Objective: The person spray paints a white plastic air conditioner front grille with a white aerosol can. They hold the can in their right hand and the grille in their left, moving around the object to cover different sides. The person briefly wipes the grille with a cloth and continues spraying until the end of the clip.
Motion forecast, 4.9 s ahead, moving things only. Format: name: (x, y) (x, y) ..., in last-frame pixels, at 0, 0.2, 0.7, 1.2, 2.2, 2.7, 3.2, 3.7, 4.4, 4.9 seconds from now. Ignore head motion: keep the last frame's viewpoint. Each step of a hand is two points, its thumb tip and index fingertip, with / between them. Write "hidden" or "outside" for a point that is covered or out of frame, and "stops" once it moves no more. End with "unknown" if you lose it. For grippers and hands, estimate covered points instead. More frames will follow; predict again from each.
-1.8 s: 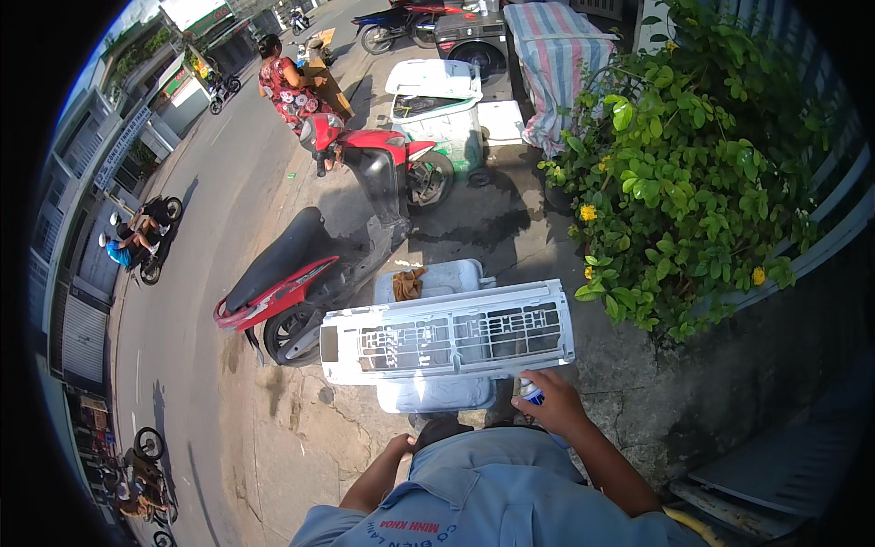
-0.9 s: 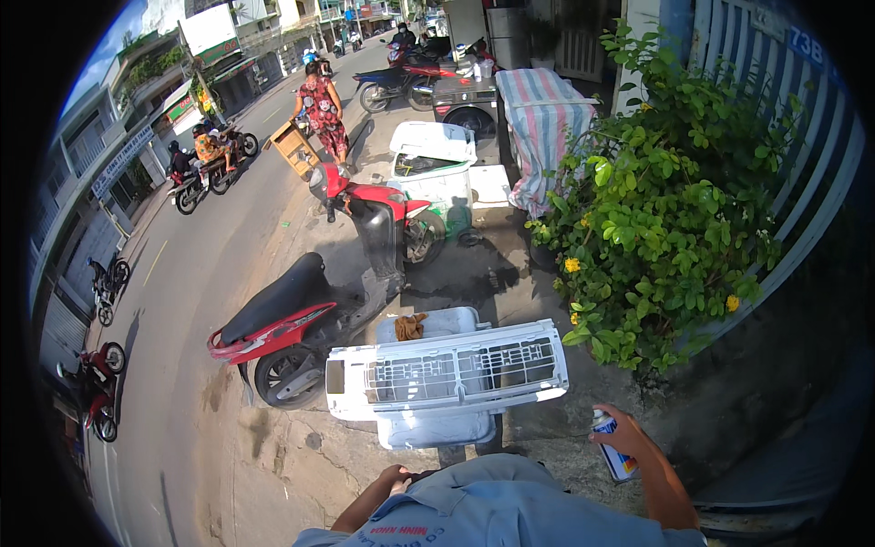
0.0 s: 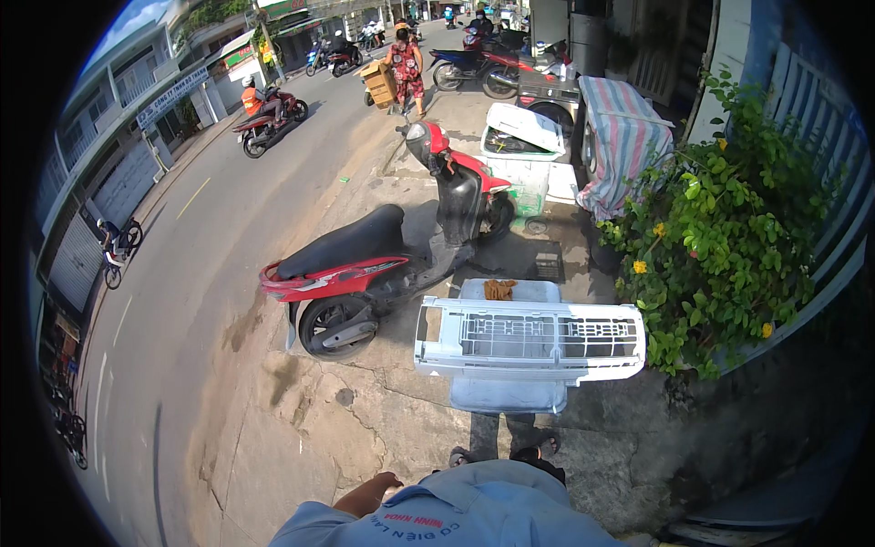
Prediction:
aerosol spray paint can: (603, 504) (588, 516) (611, 463) (658, 425) (654, 435) outside outside outside (601, 536) outside
left hand: (408, 487)/(399, 484) (420, 470)/(412, 467) (434, 456)/(427, 451) (452, 476)/(448, 471) (477, 471)/(463, 470) (461, 491)/(447, 489) (388, 492)/(379, 487) (489, 431)/(485, 420) (553, 372)/(545, 350) (549, 367)/(541, 350)
right hand: (576, 501)/(592, 496) (578, 504)/(594, 495) (611, 441)/(627, 428) (647, 420)/(663, 407) (648, 421)/(661, 409) (565, 545)/(581, 542) outside outside (616, 513)/(627, 514) (530, 542)/outside

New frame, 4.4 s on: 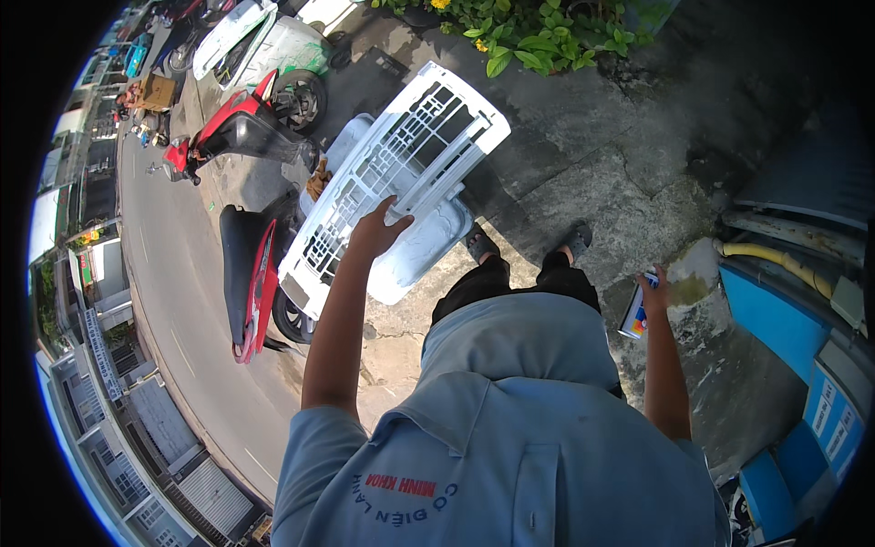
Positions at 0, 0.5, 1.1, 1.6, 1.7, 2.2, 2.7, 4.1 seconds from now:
aerosol spray paint can: (638, 308) (569, 377) (558, 354) (570, 354) (574, 344) (584, 303) (575, 309) (439, 276)
white air conditioner front grille: (390, 185) (391, 190) (368, 180) (359, 179) (359, 180) (365, 181) (368, 183) (360, 179)
left hand: (412, 219)/(393, 199) (410, 211)/(399, 194) (362, 181)/(360, 183) (346, 169)/(345, 176) (343, 168)/(344, 175) (343, 166)/(345, 174) (345, 166)/(345, 173) (332, 157)/(338, 176)
right hand: (637, 275)/(654, 264) (574, 351)/(592, 348) (566, 327)/(584, 323) (579, 325)/(599, 320) (583, 317)/(601, 310) (582, 276)/(605, 257) (571, 283)/(593, 263) (424, 290)/(426, 255)

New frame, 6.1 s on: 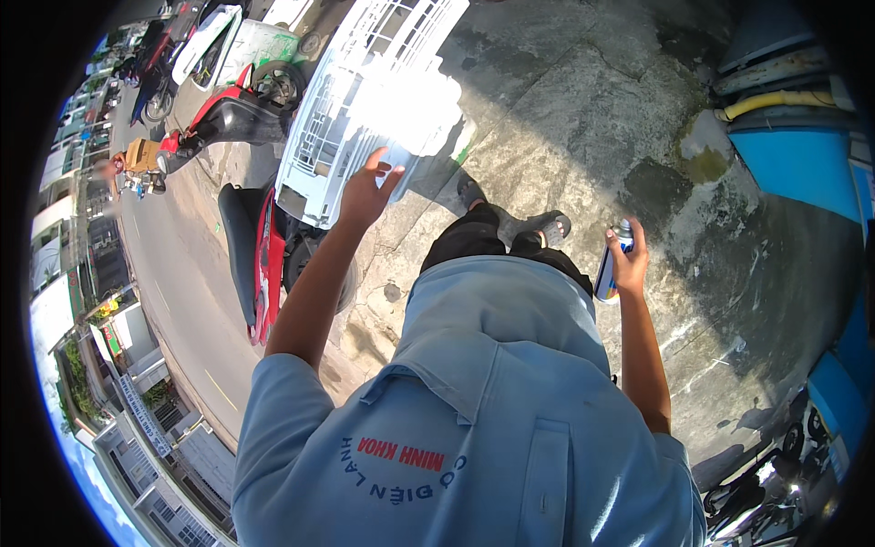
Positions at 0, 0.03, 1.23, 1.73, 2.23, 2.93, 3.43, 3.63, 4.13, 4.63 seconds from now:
aerosol spray paint can: (611, 263) (604, 253) (521, 237) hidden hidden hidden outside outside outside outside
left hand: (391, 160)/(373, 141) (402, 195)/(387, 175) (375, 316)/(373, 321) (410, 267)/(403, 268) (446, 236)/(442, 242) (466, 156)/(468, 167) (512, 180)/(515, 198) (516, 151)/(524, 163) (497, 156)/(505, 168) (521, 110)/(532, 123)
right hand: (612, 233)/(627, 220) (598, 226)/(614, 210) (498, 216)/(523, 192) (572, 308)/(592, 294) (652, 208)/(666, 194) (608, 103)/(618, 92) outside outside outside outside

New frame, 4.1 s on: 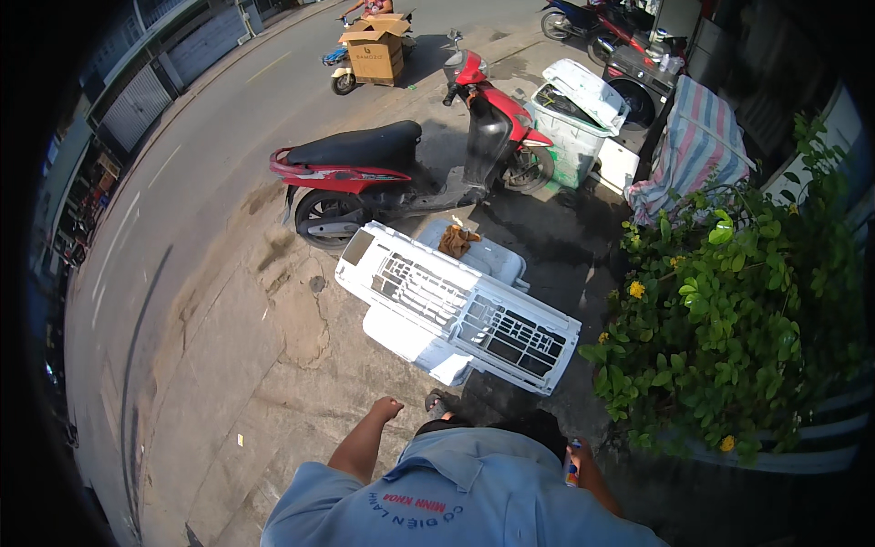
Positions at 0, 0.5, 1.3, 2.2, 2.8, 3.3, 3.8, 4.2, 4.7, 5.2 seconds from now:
aerosol spray paint can: (573, 465) (611, 435) (628, 378) (616, 420) (616, 420) (604, 440) (591, 440) (607, 432) (602, 432) (608, 427)
left hand: (407, 406)/(399, 411) (446, 426)/(438, 433) (438, 476)/(429, 482) (465, 448)/(452, 445) (471, 458)/(456, 468) (519, 500)/(508, 490) (538, 508)/(523, 498) (542, 506)/(529, 497) (549, 504)/(534, 497) (551, 513)/(534, 501)
right hand: (564, 445)/(576, 435) (599, 416)/(607, 405) (624, 359)/(626, 343) (609, 398)/(606, 384) (609, 400)/(607, 385) (598, 431)/(597, 414) (585, 446)/(581, 427) (602, 443)/(598, 423) (598, 447)/(596, 425) (603, 443)/(606, 420)

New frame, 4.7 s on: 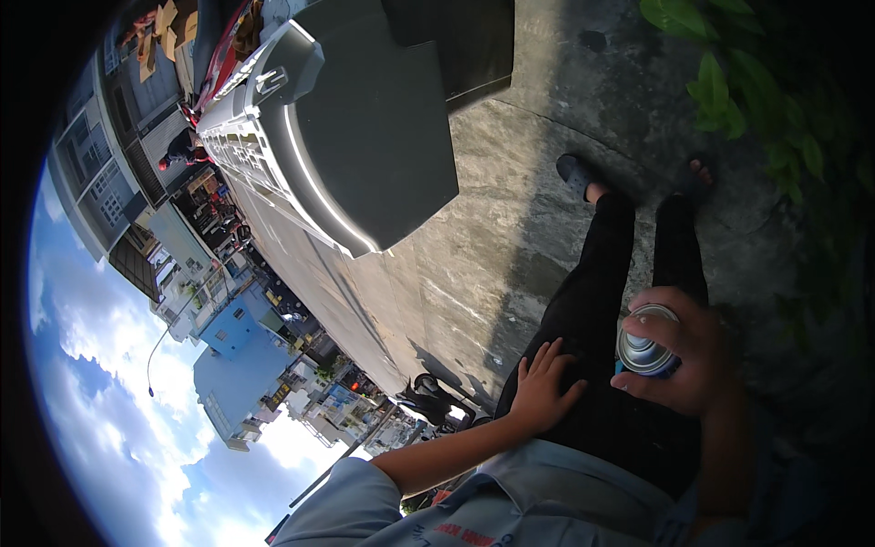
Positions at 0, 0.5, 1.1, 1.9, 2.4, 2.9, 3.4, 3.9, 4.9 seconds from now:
aerosol spray paint can: (649, 345) (566, 423) (597, 367) (649, 365) (641, 424) (807, 347) (743, 378) (717, 358) (629, 385)
right hand: (616, 386)/(627, 327) (527, 453)/(521, 424) (564, 399)/(560, 362) (622, 385)/(636, 301) (592, 489)/(633, 417) (745, 437)/(857, 214) (674, 445)/(751, 343) (665, 427)/(718, 301) (610, 381)/(619, 318)

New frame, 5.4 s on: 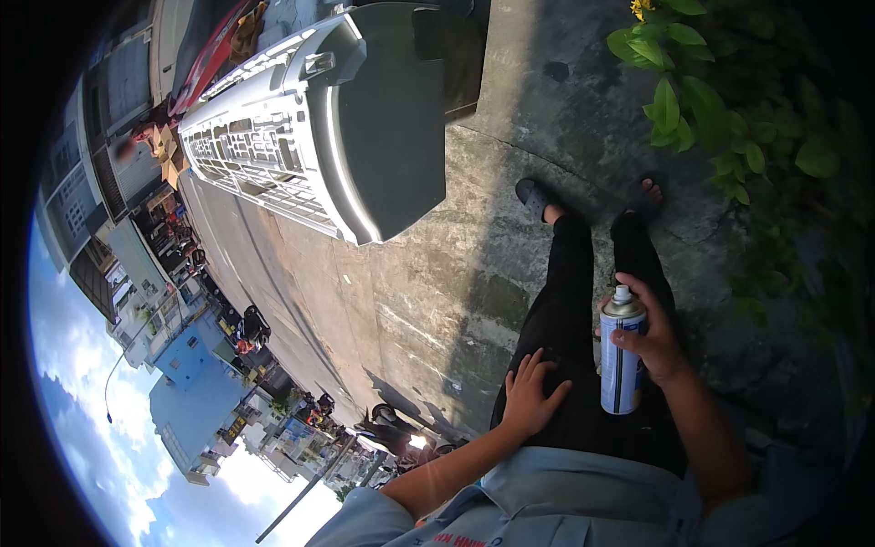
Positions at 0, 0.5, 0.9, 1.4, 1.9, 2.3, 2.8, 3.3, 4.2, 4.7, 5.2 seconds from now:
aerosol spray paint can: (622, 353) (622, 359) (570, 412) (405, 439) (323, 430) (314, 407) (340, 422) (333, 410) (262, 328) (255, 311) (222, 263)
left hand: (567, 385)/(552, 367) (569, 384)/(553, 365) (553, 372)/(547, 353) (385, 442)/(373, 401) (301, 432)/(304, 405) (294, 411)/(280, 363) (337, 425)/(304, 386) (346, 423)/(313, 399) (270, 332)/(242, 311) (265, 325)/(241, 303) (219, 252)/(206, 238)
right hand: (614, 337)/(616, 278) (614, 334)/(610, 287) (548, 395)/(553, 326) (442, 423)/(443, 318) (770, 241)/(779, 218) (596, 329)/(613, 290) (686, 405)/(702, 389) (663, 332)/(674, 302) (684, 310)/(699, 289) (551, 324)/(572, 307) (519, 338)/(549, 324)

